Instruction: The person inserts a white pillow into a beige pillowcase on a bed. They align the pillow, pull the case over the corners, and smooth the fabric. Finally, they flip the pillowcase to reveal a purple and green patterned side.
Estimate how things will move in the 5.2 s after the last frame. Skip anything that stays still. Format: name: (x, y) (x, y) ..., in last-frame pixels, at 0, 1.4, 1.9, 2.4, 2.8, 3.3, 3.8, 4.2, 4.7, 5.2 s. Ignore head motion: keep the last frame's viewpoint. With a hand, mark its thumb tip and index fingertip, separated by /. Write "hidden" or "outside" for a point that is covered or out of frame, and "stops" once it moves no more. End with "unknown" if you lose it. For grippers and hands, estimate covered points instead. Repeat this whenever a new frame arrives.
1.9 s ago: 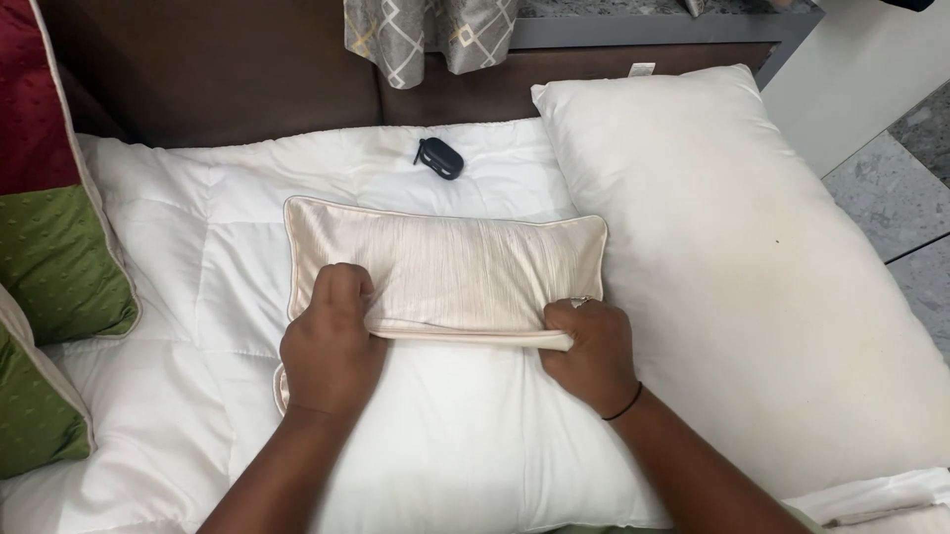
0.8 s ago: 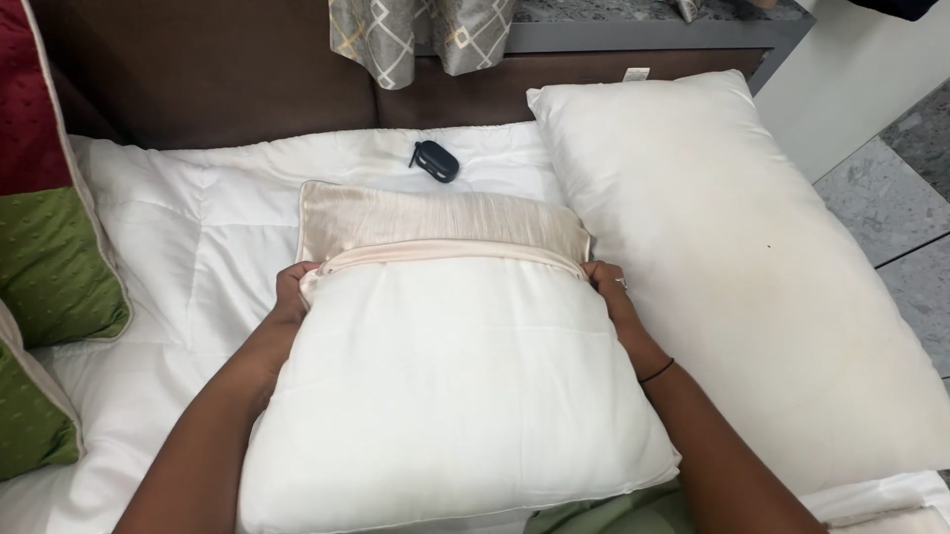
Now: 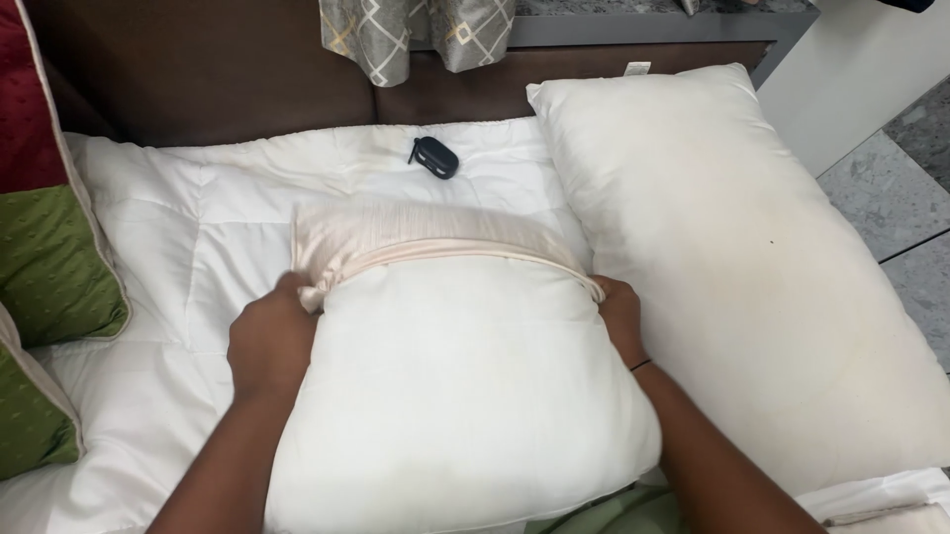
small white pillow insert: (457, 371) (457, 424) (454, 432) (453, 439) (455, 409) (446, 354) (438, 355) (450, 362) (449, 361) (450, 382)
beige satin pillowcase: (442, 237) (444, 294) (444, 290) (442, 297) (441, 282) (431, 220) (428, 217) (434, 226) (428, 221) (435, 257)
left hand: (315, 301)/(299, 292) (400, 383)/(410, 355) (424, 393)/(431, 331) (428, 385)/(418, 373) (303, 373)/(286, 316) (322, 303)/(303, 283) (322, 316)/(307, 261) (336, 294)/(325, 276) (306, 293)/(287, 280) (298, 321)/(298, 279)
right hand: (573, 300)/(571, 285) (525, 378)/(524, 366) (477, 391)/(480, 348) (485, 406)/(481, 390) (580, 358)/(578, 295) (570, 281)/(571, 259) (555, 315)/(553, 267) (555, 303)/(557, 279) (559, 288)/(566, 269) (560, 316)/(574, 276)

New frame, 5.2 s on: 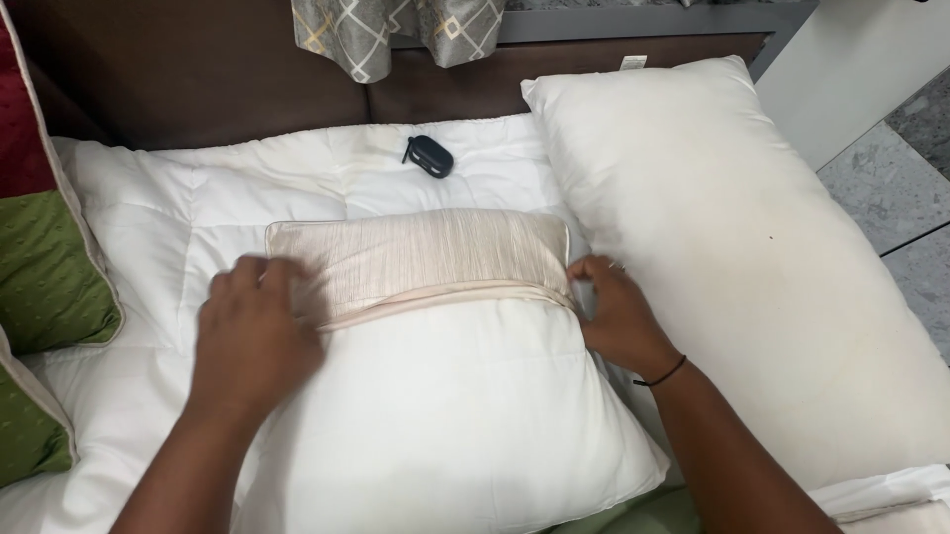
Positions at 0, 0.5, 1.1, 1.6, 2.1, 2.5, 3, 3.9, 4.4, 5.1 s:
small white pillow insert: (445, 386) (446, 417) (455, 506) (447, 425) (447, 446) (447, 483) (442, 445) (438, 453) (439, 438) (443, 446)
beige satin pillowcase: (427, 260) (424, 282) (435, 351) (434, 289) (435, 310) (442, 343) (436, 310) (425, 323) (426, 311) (432, 315)
left hand: (291, 328)/(289, 285) (371, 358)/(367, 365) (381, 468)/(386, 477) (323, 305)/(325, 289) (312, 334)/(306, 329) (308, 412)/(298, 399) (317, 362)/(305, 365) (315, 339)/(325, 337) (327, 328)/(309, 332) (296, 264)/(262, 240)
right hand: (556, 317)/(569, 276) (510, 339)/(516, 338) (558, 480)/(562, 454) (550, 285)/(551, 261) (561, 316)/(561, 312) (586, 379)/(584, 371) (566, 313)/(563, 309) (558, 308)/(553, 290) (552, 287)/(564, 284) (596, 243)/(571, 248)

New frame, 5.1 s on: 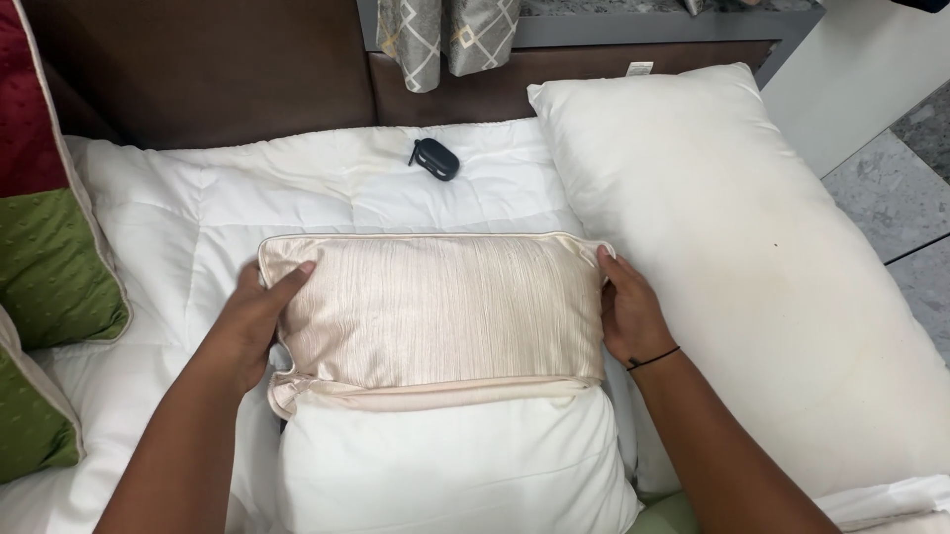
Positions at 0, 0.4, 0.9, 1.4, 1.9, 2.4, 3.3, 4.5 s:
small white pillow insert: (448, 445) (444, 451) (443, 414) (437, 354) (428, 309) (420, 301) (448, 325) (450, 365)
beige satin pillowcase: (439, 314) (436, 325) (419, 287) (403, 219) (420, 182) (416, 177) (431, 208) (440, 236)
left hand: (307, 262)/(273, 239) (314, 312)/(303, 327) (321, 330)/(318, 326) (326, 333)/(300, 305) (304, 259)/(292, 264) (268, 287)/(288, 272) (355, 317)/(331, 321) (350, 301)/(352, 273)
right hand: (603, 246)/(577, 250) (560, 305)/(577, 322) (576, 273)/(558, 276) (570, 298)/(554, 264) (570, 285)/(565, 262) (566, 294)/(563, 275) (557, 305)/(549, 295) (518, 341)/(522, 295)

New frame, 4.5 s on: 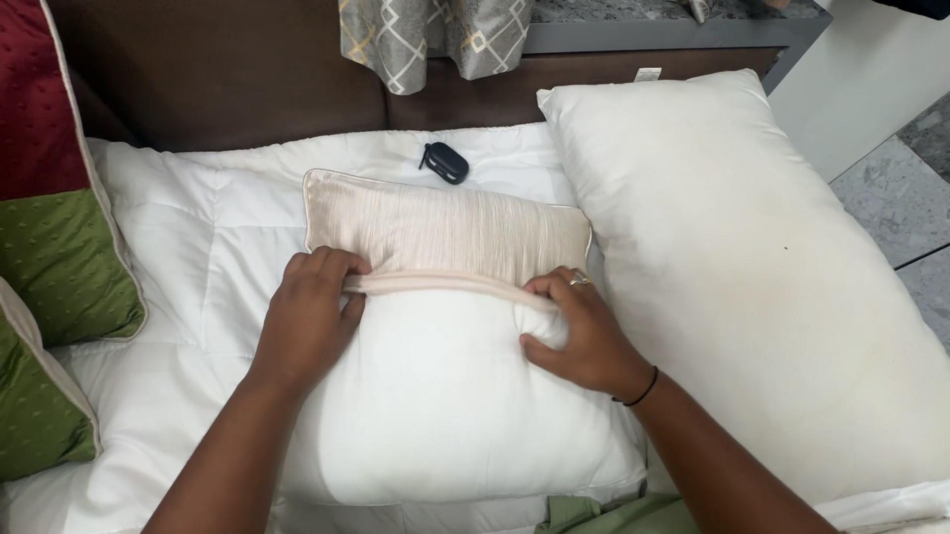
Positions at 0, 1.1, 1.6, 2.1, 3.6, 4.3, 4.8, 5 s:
small white pillow insert: (457, 363) (452, 376) (458, 375) (458, 359) (424, 369) (385, 367) (396, 366) (398, 368)
beige satin pillowcase: (448, 237) (448, 255) (438, 253) (442, 245) (438, 255) (430, 241) (432, 253) (427, 257)
left hand: (359, 301)/(362, 273) (338, 363)/(355, 297) (359, 330)/(358, 300) (337, 303)/(343, 286) (365, 331)/(394, 299) (506, 317)/(519, 301) (529, 320)/(530, 316) (539, 335)/(539, 332)
right hand: (524, 341)/(528, 296) (587, 374)/(569, 330) (561, 346)/(563, 324) (570, 305)/(590, 313) (446, 468)/(449, 331) (493, 472)/(510, 327) (499, 484)/(539, 332) (480, 463)/(511, 337)

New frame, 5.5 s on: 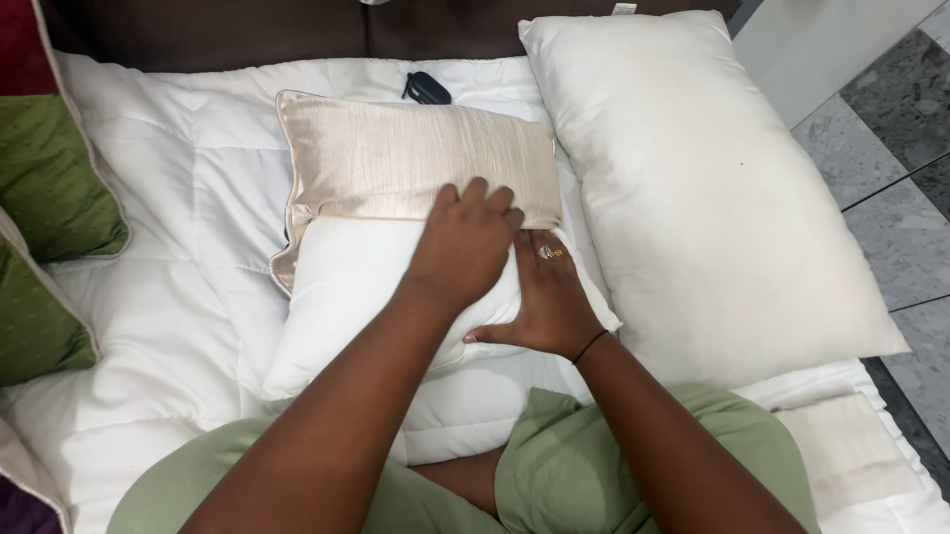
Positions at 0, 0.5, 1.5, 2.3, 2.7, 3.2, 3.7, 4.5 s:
small white pillow insert: (378, 267) (427, 287) (409, 273) (444, 271) (455, 246) (469, 225) (452, 249) (453, 251)
beige satin pillowcase: (416, 157) (421, 168) (419, 173) (421, 176) (425, 156) (429, 149) (428, 155) (426, 158)
left hand: (491, 237)/(500, 232) (346, 278)/(335, 227) (282, 254)/(296, 215) (288, 280)/(297, 281) (308, 282)/(305, 277) (367, 306)/(343, 242) (361, 301)/(341, 266) (350, 293)/(335, 297)
right hand: (468, 340)/(513, 232) (486, 284)/(503, 219) (434, 360)/(433, 248) (398, 380)/(376, 310) (424, 329)/(400, 271) (435, 287)/(422, 231) (366, 398)/(334, 367) (387, 363)/(340, 338)

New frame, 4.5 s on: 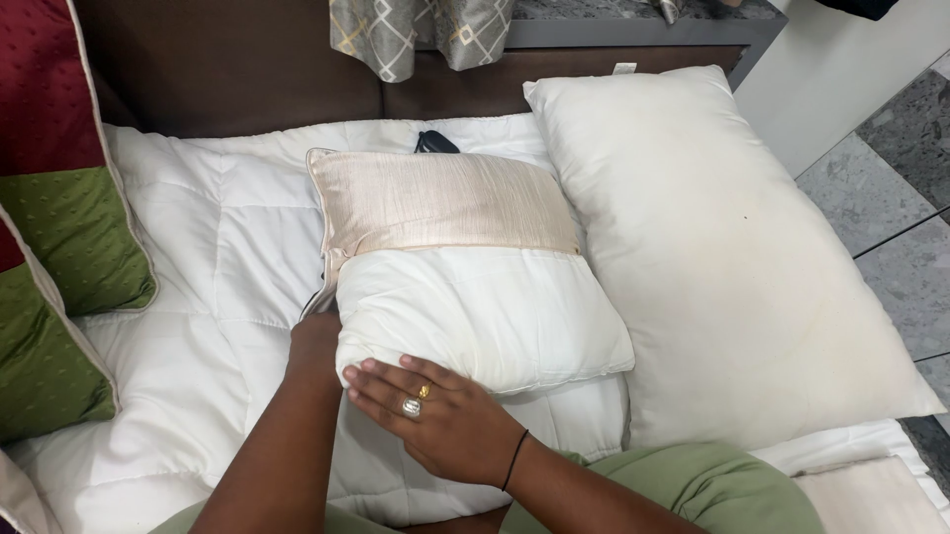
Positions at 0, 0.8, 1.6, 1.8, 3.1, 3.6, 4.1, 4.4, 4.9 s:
small white pillow insert: (468, 297) (467, 298) (480, 292) (486, 285) (498, 280) (498, 269) (505, 244) (495, 257) (506, 271)
beige satin pillowcase: (442, 203) (442, 203) (443, 202) (443, 195) (437, 199) (419, 195) (406, 185) (416, 192) (426, 194)
left hand: (366, 336)/(352, 340) (362, 308)/(345, 299) (371, 383)/(361, 368) (381, 359)/(372, 349) (401, 359)/(397, 350) (404, 348)/(405, 358) (433, 328)/(430, 335) (414, 311)/(410, 303) (393, 330)/(396, 317)
right hand: (399, 417)/(353, 391) (398, 407)/(354, 385) (444, 364)/(399, 321) (442, 357)/(410, 301) (433, 330)/(388, 276) (410, 313)/(386, 279) (415, 259)/(408, 274) (416, 316)/(393, 305) (398, 332)/(394, 286)

